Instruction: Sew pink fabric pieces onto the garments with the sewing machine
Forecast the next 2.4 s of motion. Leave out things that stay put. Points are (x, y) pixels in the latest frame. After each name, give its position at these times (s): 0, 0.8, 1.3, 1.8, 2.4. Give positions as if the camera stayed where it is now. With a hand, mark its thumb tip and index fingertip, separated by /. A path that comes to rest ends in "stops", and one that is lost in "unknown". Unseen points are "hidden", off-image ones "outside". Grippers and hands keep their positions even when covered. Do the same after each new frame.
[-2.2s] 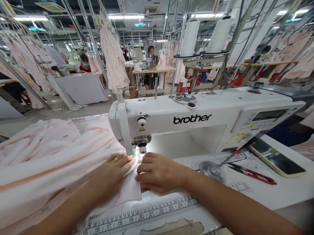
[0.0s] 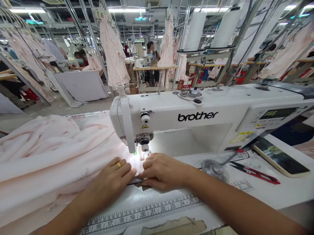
pink garment: (61, 163) (62, 163) (67, 160) (61, 162) (51, 166)
left hand: (132, 175)/(135, 175) (132, 176)/(139, 175) (127, 173)/(139, 171) (124, 165)/(136, 158) (125, 161)/(135, 153)
right hand: (142, 187)/(142, 182) (141, 177)/(140, 174) (140, 181)/(144, 179) (136, 176)/(137, 161) (139, 170)/(142, 158)

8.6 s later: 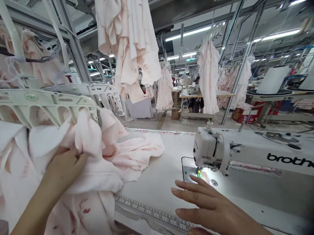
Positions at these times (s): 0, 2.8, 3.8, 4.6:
small ruffled pink fabric piece: hidden (198, 205) (224, 228) (177, 192)
right hand: (193, 229)/(176, 216) (252, 223)/(239, 209) (236, 213)/(233, 209) (211, 209)/(205, 206)

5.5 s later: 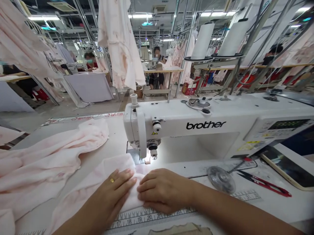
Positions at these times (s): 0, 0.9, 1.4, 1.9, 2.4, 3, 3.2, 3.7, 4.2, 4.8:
small ruffled pink fabric piece: (105, 183) (109, 156) (110, 156) (109, 156) (108, 153) (105, 154) stops
left hand: (126, 193)/(138, 180) (133, 164)/(142, 160) (132, 163)/(140, 160) (129, 169)/(143, 165) (130, 169)/(143, 165) (131, 161)/(141, 155) (132, 161)/(141, 155) (129, 160)/(140, 155) (129, 160)/(139, 156) (127, 157)/(137, 154)
right hand: (145, 207)/(143, 205) (146, 179)/(147, 175) (147, 177)/(146, 174) (147, 177)/(145, 172) (147, 176)/(144, 169) (147, 171)/(147, 163) stops

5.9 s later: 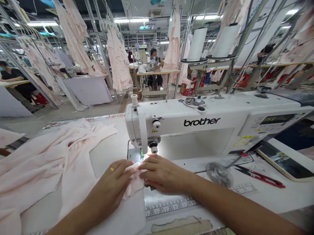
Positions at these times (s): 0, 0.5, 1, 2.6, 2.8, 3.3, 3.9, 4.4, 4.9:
small ruffled pink fabric piece: (110, 193) (111, 189) (112, 179) (109, 172) (108, 172) (111, 172) (132, 204) (116, 204) (119, 192)
left hand: (126, 178)/(138, 171) (129, 179)/(143, 169) (131, 169)/(145, 161) (132, 159)/(142, 156) (131, 159)/(141, 156) (105, 159)/(105, 160) (137, 209)/(141, 189) (135, 194)/(142, 172) (137, 175)/(142, 159)
right hand: (145, 183)/(142, 180) (146, 174)/(145, 171) (148, 166)/(148, 165) (149, 167)/(150, 161) (150, 166)/(149, 161) (147, 173)/(144, 166) (144, 193)/(138, 182) (145, 190)/(142, 180) (147, 175)/(141, 167)

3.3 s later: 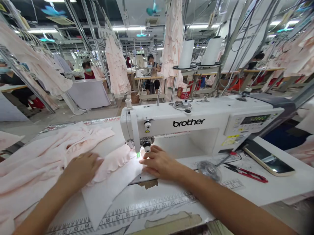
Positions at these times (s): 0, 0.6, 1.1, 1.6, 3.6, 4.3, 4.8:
small ruffled pink fabric piece: (108, 173) (127, 202) (111, 202) (114, 191) (80, 228) hidden hidden
left hand: (102, 161)/(102, 161) (132, 206)/(136, 187) (130, 192)/(137, 172) (133, 175)/(137, 159) unknown
right hand: (142, 172)/(139, 166) (139, 190)/(133, 180) (139, 188)/(137, 179) (142, 174)/(136, 167) outside (87, 234)/(91, 206) (116, 227)/(118, 190)

